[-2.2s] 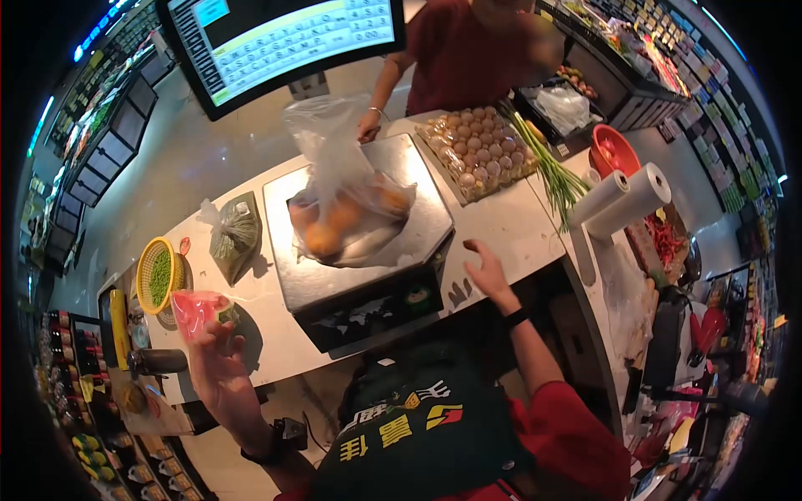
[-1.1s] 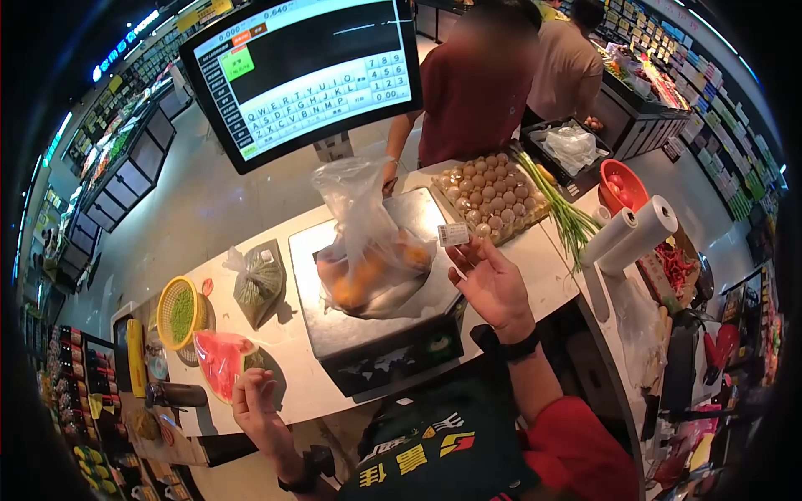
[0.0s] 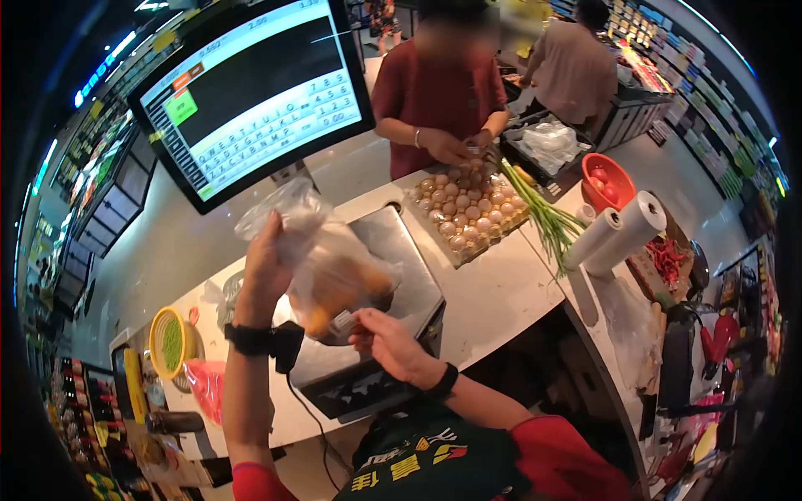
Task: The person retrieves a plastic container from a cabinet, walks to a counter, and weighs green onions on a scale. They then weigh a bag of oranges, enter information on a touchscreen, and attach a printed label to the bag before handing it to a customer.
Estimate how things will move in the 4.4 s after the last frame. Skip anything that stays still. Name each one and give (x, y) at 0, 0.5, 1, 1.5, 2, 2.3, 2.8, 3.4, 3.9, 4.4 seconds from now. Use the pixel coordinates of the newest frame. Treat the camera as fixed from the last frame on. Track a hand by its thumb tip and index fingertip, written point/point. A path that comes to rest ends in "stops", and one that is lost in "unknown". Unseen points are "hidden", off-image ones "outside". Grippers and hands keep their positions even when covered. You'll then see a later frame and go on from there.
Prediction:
clear plastic bag of oranges: (332, 276) (326, 276) (325, 284) (325, 284) (326, 306) (336, 309) (345, 305) (334, 298) stops
white printed price label: (345, 322) (349, 331) (359, 335) (403, 228) (391, 217) (390, 214) (389, 208) (479, 223) (475, 228) (482, 249)
left hand: (274, 211)/(299, 208) (263, 213)/(287, 213) (223, 235)/(242, 230) (279, 216)/(259, 192) (351, 374)/(352, 365) (361, 366)/(362, 352) (329, 295)/(329, 289) (335, 300)/(333, 286) unknown
right hand: (366, 314)/(355, 318) (370, 318)/(361, 326) (380, 324)/(373, 330) (396, 261)/(407, 230) (362, 309)/(385, 233) (384, 304)/(378, 244) (369, 285)/(402, 220) (444, 290)/(485, 234) (441, 297)/(482, 238) (441, 318)/(486, 258)

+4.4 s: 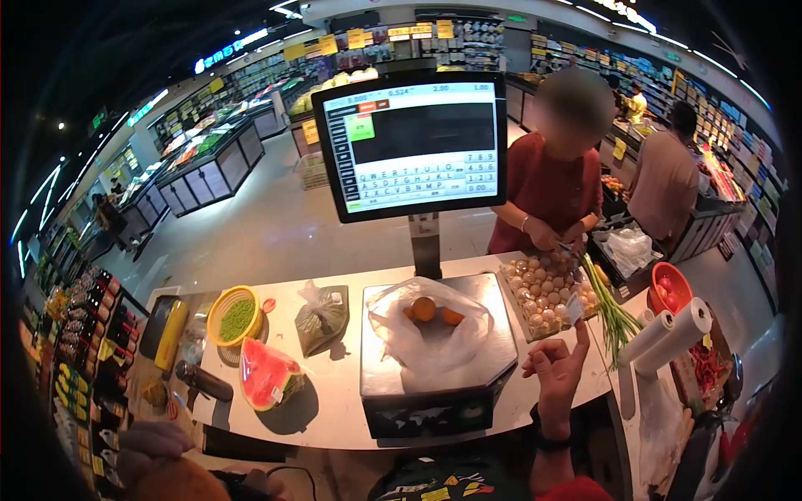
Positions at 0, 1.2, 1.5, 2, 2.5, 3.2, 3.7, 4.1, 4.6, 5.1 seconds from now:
clear plastic bag of oranges: (430, 328) (430, 328) (430, 328) (430, 328) (430, 328) (430, 328) (432, 327) (432, 323) (439, 309) (438, 304)
single orange: (175, 482) (546, 376) stops
white printed price label: (574, 308) (599, 389) (560, 391) (462, 404) (343, 400) hidden hidden hidden hidden hidden
left hand: outside/(151, 443) (549, 387)/(548, 369) (548, 403)/(549, 399) (457, 405)/(463, 398) (333, 398)/(343, 393) (330, 376)/(335, 368) (391, 332)/(391, 319) (429, 305)/(419, 273) (426, 295)/(426, 306) (428, 298)/(428, 304)
right hand: (536, 352)/(574, 317) (619, 396)/(604, 390) (571, 399)/(568, 392) (470, 425)/(463, 410) (469, 400)/(460, 373) (501, 334)/(502, 288) (447, 348)/(447, 302) (443, 313)/(432, 298) (468, 288)/(472, 262) (502, 209)/(510, 201)

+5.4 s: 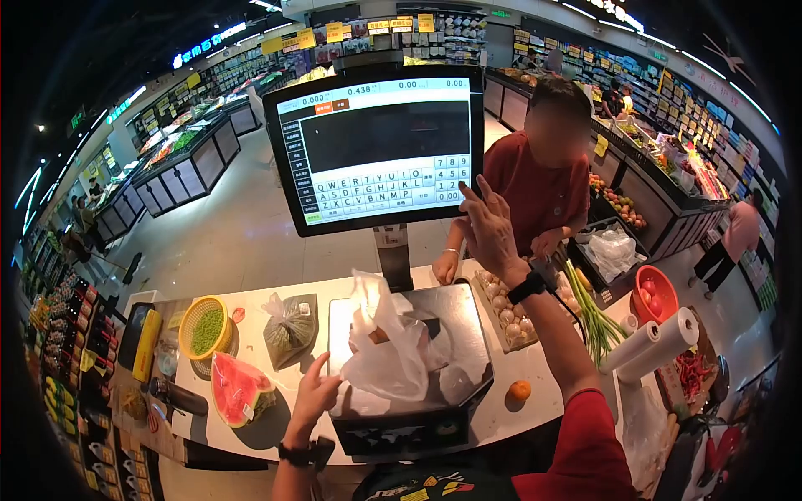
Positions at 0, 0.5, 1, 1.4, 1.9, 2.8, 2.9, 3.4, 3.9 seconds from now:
left hand: (339, 375)/(336, 358) (308, 421)/(315, 422) (310, 431)/(315, 432) (308, 431)/(315, 434) (311, 431)/(316, 433) (316, 433)/(320, 434) (313, 435)/(317, 435) (292, 454)/(299, 454) (287, 451)/(295, 452)
right hand: (461, 218)/(468, 208) (451, 211)/(456, 204) (434, 223)/(442, 219) (444, 212)/(451, 208) (439, 205)/(446, 201) (418, 195)/(424, 190) (391, 194)/(399, 187) (320, 170)/(326, 163) (316, 167)/(323, 156)

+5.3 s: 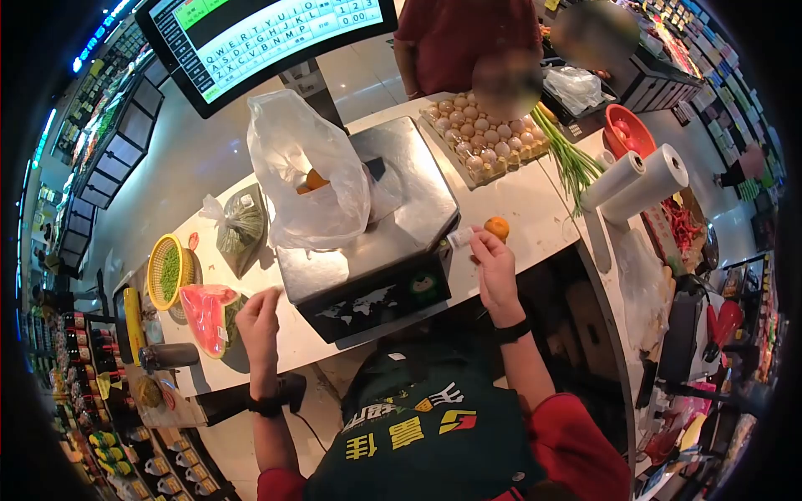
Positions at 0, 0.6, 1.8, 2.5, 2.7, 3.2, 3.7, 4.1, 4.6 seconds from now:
clear plastic bag of oranges: (311, 182) (309, 177) (296, 195) (296, 195) (296, 195) (296, 195) (296, 195) (307, 222) (302, 220)
white printed price label: hidden hidden (255, 427) outside hidden hidden hidden hidden hidden
white printed price label: (460, 237) (385, 215) hidden hidden hidden hidden hidden hidden hidden
left hand: (272, 289)/(276, 293) (249, 153)/(260, 153) (230, 427)/(251, 403) outside/(289, 500) outside (220, 471)/(224, 464) (270, 336)/(310, 332) (283, 251)/(333, 238) (296, 200)/(332, 208)
right hand: (472, 238)/(468, 239) (397, 220)/(394, 216) (257, 427)/(240, 416) outside outside (215, 469)/(215, 463) (349, 242)/(358, 148) (311, 262)/(276, 231) (357, 323)/(349, 305)

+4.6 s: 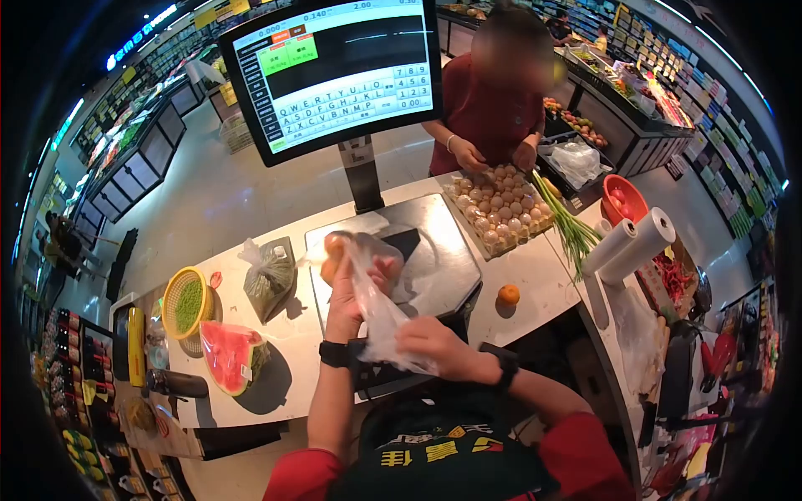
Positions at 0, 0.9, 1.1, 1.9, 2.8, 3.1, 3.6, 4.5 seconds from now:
clear plastic bag of oranges: (363, 276) (398, 276) (389, 260) (403, 265) (382, 286) (376, 290) (390, 318) (487, 193)
single orange: (508, 296) (508, 296) (508, 296) (508, 296) (508, 296) (508, 296) (508, 296) (577, 161)
left hand: (354, 257)/(387, 268) (389, 247)/(388, 241) (373, 246)/(370, 242) (397, 283)/(419, 275) (399, 320)/(407, 306) (391, 323)/(383, 319) (410, 275)/(407, 272) (499, 149)/(494, 146)
right hand: (408, 365)/(403, 348) (376, 178)/(382, 189) (394, 191)/(397, 187) (419, 296)/(425, 276) (415, 299)/(414, 290) (396, 314)/(399, 305) (435, 294)/(439, 278) (586, 154)/(572, 159)

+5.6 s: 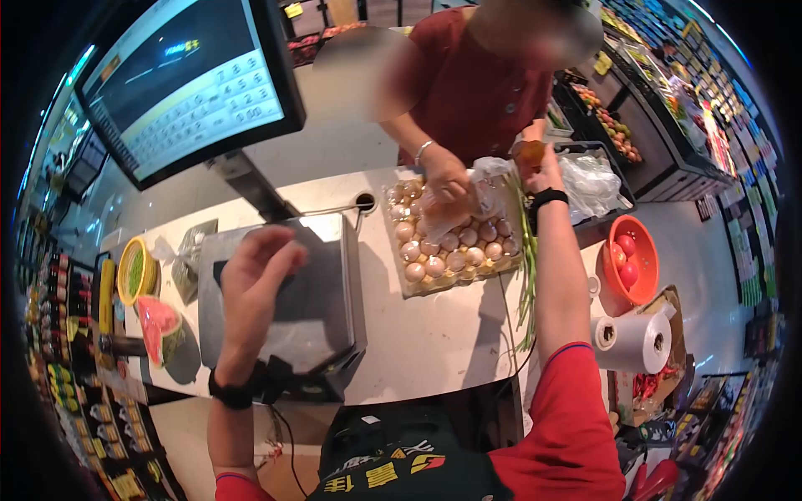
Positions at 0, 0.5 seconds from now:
left hand: (290, 249)/(291, 236) (155, 403)/(156, 395)
right hand: (550, 141)/(537, 145) (556, 219)/(545, 221)

